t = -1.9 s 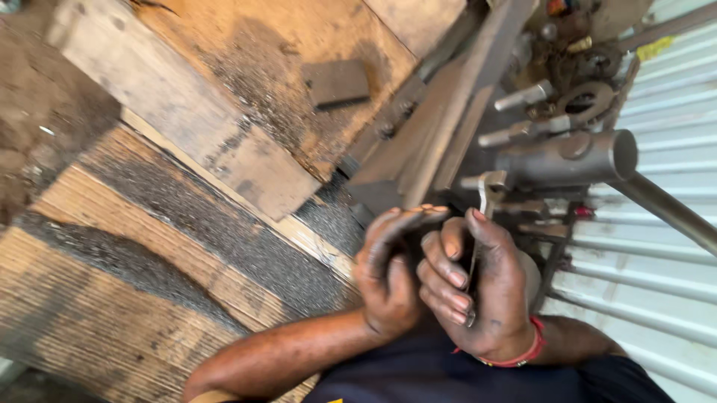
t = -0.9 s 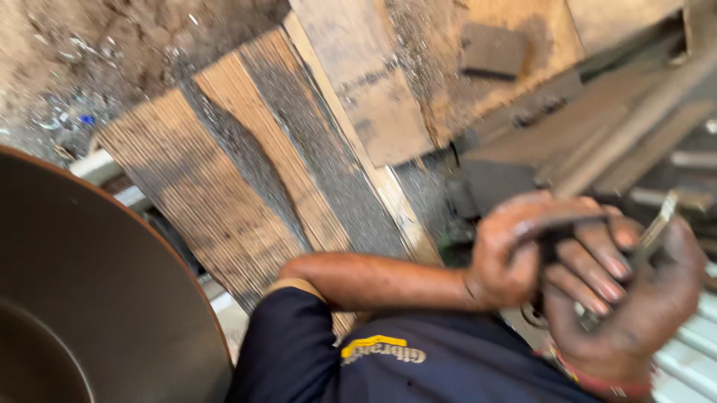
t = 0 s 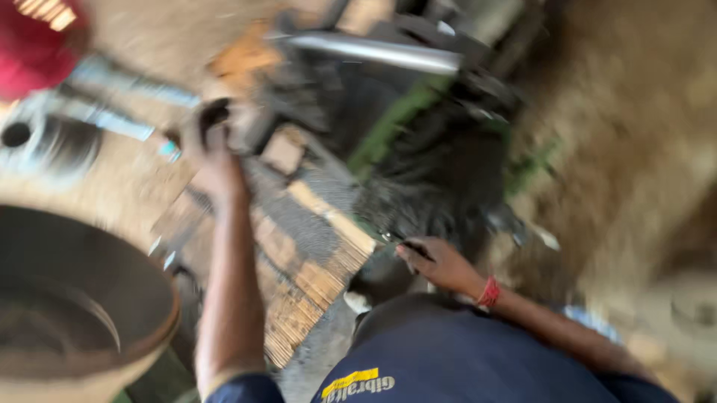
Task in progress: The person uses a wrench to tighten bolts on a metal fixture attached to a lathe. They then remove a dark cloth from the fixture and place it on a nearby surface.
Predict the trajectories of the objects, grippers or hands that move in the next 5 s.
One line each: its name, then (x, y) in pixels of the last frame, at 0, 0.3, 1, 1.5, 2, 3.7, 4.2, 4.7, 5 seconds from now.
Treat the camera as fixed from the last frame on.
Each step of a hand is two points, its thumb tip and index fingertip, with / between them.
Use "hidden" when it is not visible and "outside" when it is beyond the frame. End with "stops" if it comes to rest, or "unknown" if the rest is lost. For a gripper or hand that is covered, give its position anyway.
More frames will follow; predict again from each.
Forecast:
small open-ended steel wrench: (406, 245) (455, 276) (508, 301) (575, 227) (535, 244) (664, 122) (630, 83) (586, 47) (535, 13)
steel tool post locking lever: (370, 50) (370, 50) hidden hidden (338, 44) hidden hidden hidden hidden
left hand: (218, 124)/(216, 104) (373, 81)/(363, 34) unknown
right hand: (397, 250)/(407, 261) (455, 284)/(459, 275) (510, 309)/(517, 310) (579, 234)/(581, 234) (540, 252)/(541, 246) (670, 124)/(670, 126) (638, 86)/(635, 85) (592, 46)/(590, 45) (546, 10)/(534, 13)

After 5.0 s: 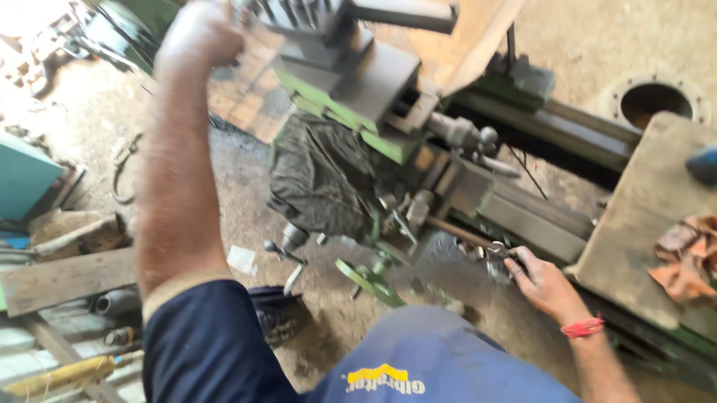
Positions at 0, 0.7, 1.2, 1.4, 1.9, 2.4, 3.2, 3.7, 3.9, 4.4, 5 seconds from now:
small open-ended steel wrench: (507, 255) outside outside outside outside (410, 64) (402, 39) (403, 41) (403, 41) (409, 46) (410, 47)
steel tool post locking lever: hidden (257, 4) (256, 17) (257, 24) (258, 20) outside hidden hidden hidden hidden hidden
square steel tool post with bolts: (305, 17) (305, 17) (305, 17) (305, 17) (305, 17) (313, 24) (315, 43) (317, 42) (318, 41) (320, 47) (325, 43)
left hand: (243, 23)/(231, 21) (254, 39)/(237, 39) (246, 49)/(234, 49) (245, 55)/(235, 59) (246, 53)/(237, 54) (269, 0)/outside outside/(318, 3) outside outside outside/(314, 3) outside
right hand: (508, 265)/(511, 256) outside outside outside outside (424, 56)/(412, 57) (415, 44)/(408, 30) (416, 46)/(409, 29) (417, 46)/(410, 28) (421, 48)/(413, 30) (425, 49)/(415, 29)

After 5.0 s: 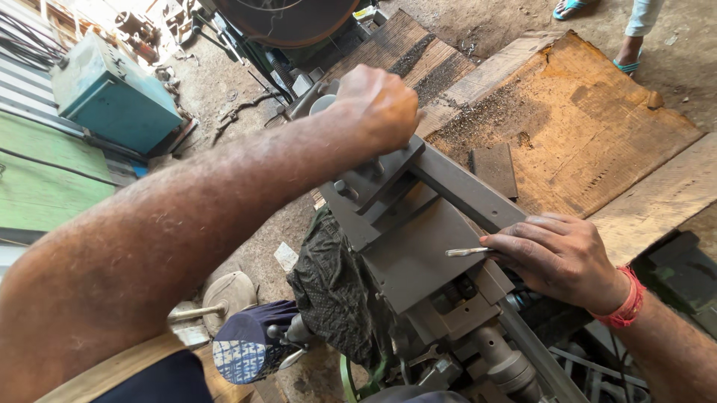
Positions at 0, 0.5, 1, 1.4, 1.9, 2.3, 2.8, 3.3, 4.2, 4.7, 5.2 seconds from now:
small open-ended steel wrench: (473, 251) (481, 253) (483, 254) (483, 258) (482, 261) (482, 264) (496, 272) (486, 266) (468, 257) (460, 248) (460, 250)
long square steel boring bar: (470, 194) (474, 193) (475, 194) (474, 196) (474, 197) (473, 197) (484, 205) (532, 249) (473, 197) stops
left hand: (409, 121)/(384, 124) (425, 119)/(386, 122) (412, 138)/(368, 125) (410, 120)/(387, 120) (425, 146)/(416, 111) (417, 149)/(415, 110) (413, 113)/(397, 70) (384, 110)/(390, 103) (422, 130)/(378, 124) (402, 142)/(393, 113) (393, 137)/(389, 118)
right hand: (496, 255)/(486, 235) (501, 254)/(493, 234) (504, 254)/(497, 236) (500, 257)/(494, 238) (501, 262)/(495, 242) (502, 263)/(494, 245) (521, 267)/(511, 248) (583, 310)/(564, 297) (501, 256)/(483, 239) (492, 256)/(475, 234) (493, 258)/(475, 236)

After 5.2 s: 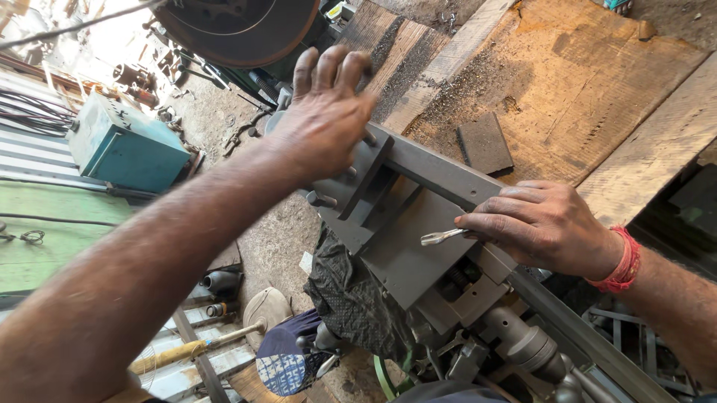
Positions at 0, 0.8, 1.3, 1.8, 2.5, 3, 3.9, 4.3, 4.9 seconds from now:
small open-ended steel wrench: (448, 235) (445, 232) (448, 225) (448, 221) (446, 224) (445, 221) (477, 260) (460, 246) (456, 204)
long square steel boring bar: (448, 178) (447, 177) (447, 173) (447, 172) (446, 173) (445, 174) (469, 187) (457, 182) (443, 168)
square steel tool post with bolts: (347, 181) (344, 179) (348, 171) (346, 169) (344, 171) (343, 170) (347, 183) (352, 185) (347, 165)
left hand: (360, 133)/(355, 114) (369, 130)/(337, 134) (372, 122)/(342, 125) (365, 124)/(349, 113) (372, 137)/(378, 83) (355, 125)/(384, 91) (389, 124)/(351, 136) (374, 145)/(354, 129) (349, 120)/(366, 107)
right hand: (486, 237)/(460, 218) (477, 233)/(456, 217) (470, 231)/(459, 214) (470, 228)/(461, 209) (469, 229)/(461, 212) (470, 228)/(459, 211) (509, 257)/(485, 228) (492, 240)/(472, 223) (478, 216)/(465, 201)

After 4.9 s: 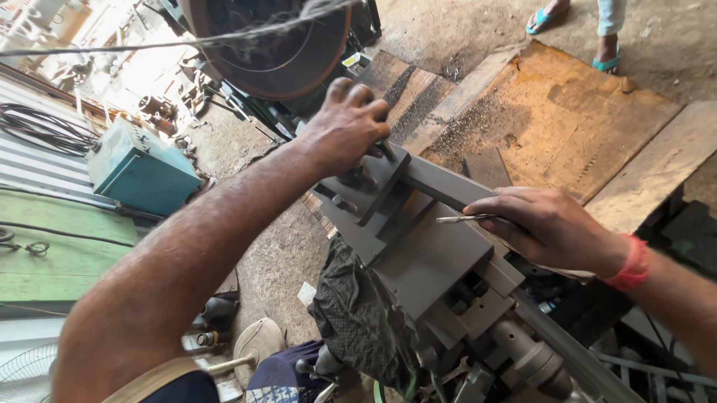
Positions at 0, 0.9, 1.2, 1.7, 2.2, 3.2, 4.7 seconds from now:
small open-ended steel wrench: (466, 218) (398, 131) (414, 142) (450, 186) (461, 193) (442, 217) (440, 222)
long square steel boring bar: (454, 188) (485, 205) (485, 205) (455, 183) (453, 169) (454, 186) (453, 186)
square steel tool post with bolts: (364, 185) (368, 187) (367, 187) (370, 181) (382, 163) (364, 179) (360, 178)
left hand: (370, 144)/(385, 134) (374, 106)/(366, 89) (375, 103)/(367, 80) (412, 141)/(380, 134) (400, 134)/(396, 117) (393, 142)/(375, 146) (379, 156)/(368, 144)
right hand: (487, 231)/(474, 216) (402, 122)/(411, 125) (422, 155)/(442, 160) (454, 209)/(450, 206) (479, 207)/(470, 190) (465, 229)/(455, 212) (464, 232)/(453, 216)

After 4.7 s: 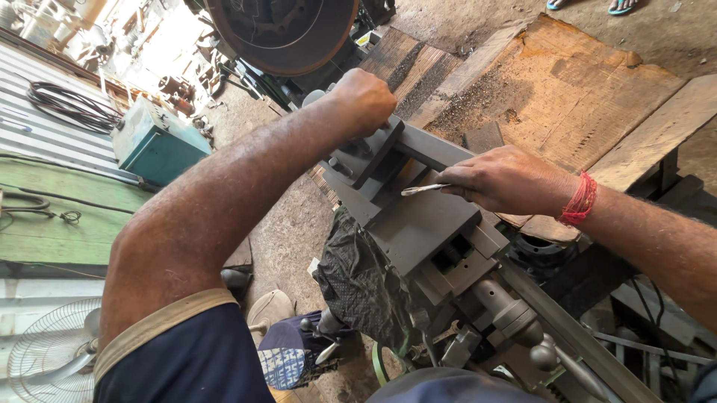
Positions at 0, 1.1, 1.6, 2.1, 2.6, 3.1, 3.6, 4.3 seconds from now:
small open-ended steel wrench: (430, 188) (401, 89) (387, 87) (387, 92) (409, 89) (406, 84) stops
long square steel boring bar: (443, 154) (458, 162) stops
left hand: (379, 129)/(369, 118) (358, 110)/(342, 94) (355, 112)/(341, 83) (354, 110)/(337, 84) (361, 101)/(342, 84) (365, 89)/(327, 71) (361, 93)/(331, 83) (289, 153)/(274, 157)
right hand: (452, 197)/(443, 184) (407, 79)/(420, 80) (354, 81)/(367, 84) (338, 81)/(346, 78) (415, 104)/(413, 79) (408, 108)/(413, 73) (404, 105)/(430, 74) (387, 101)/(423, 69)

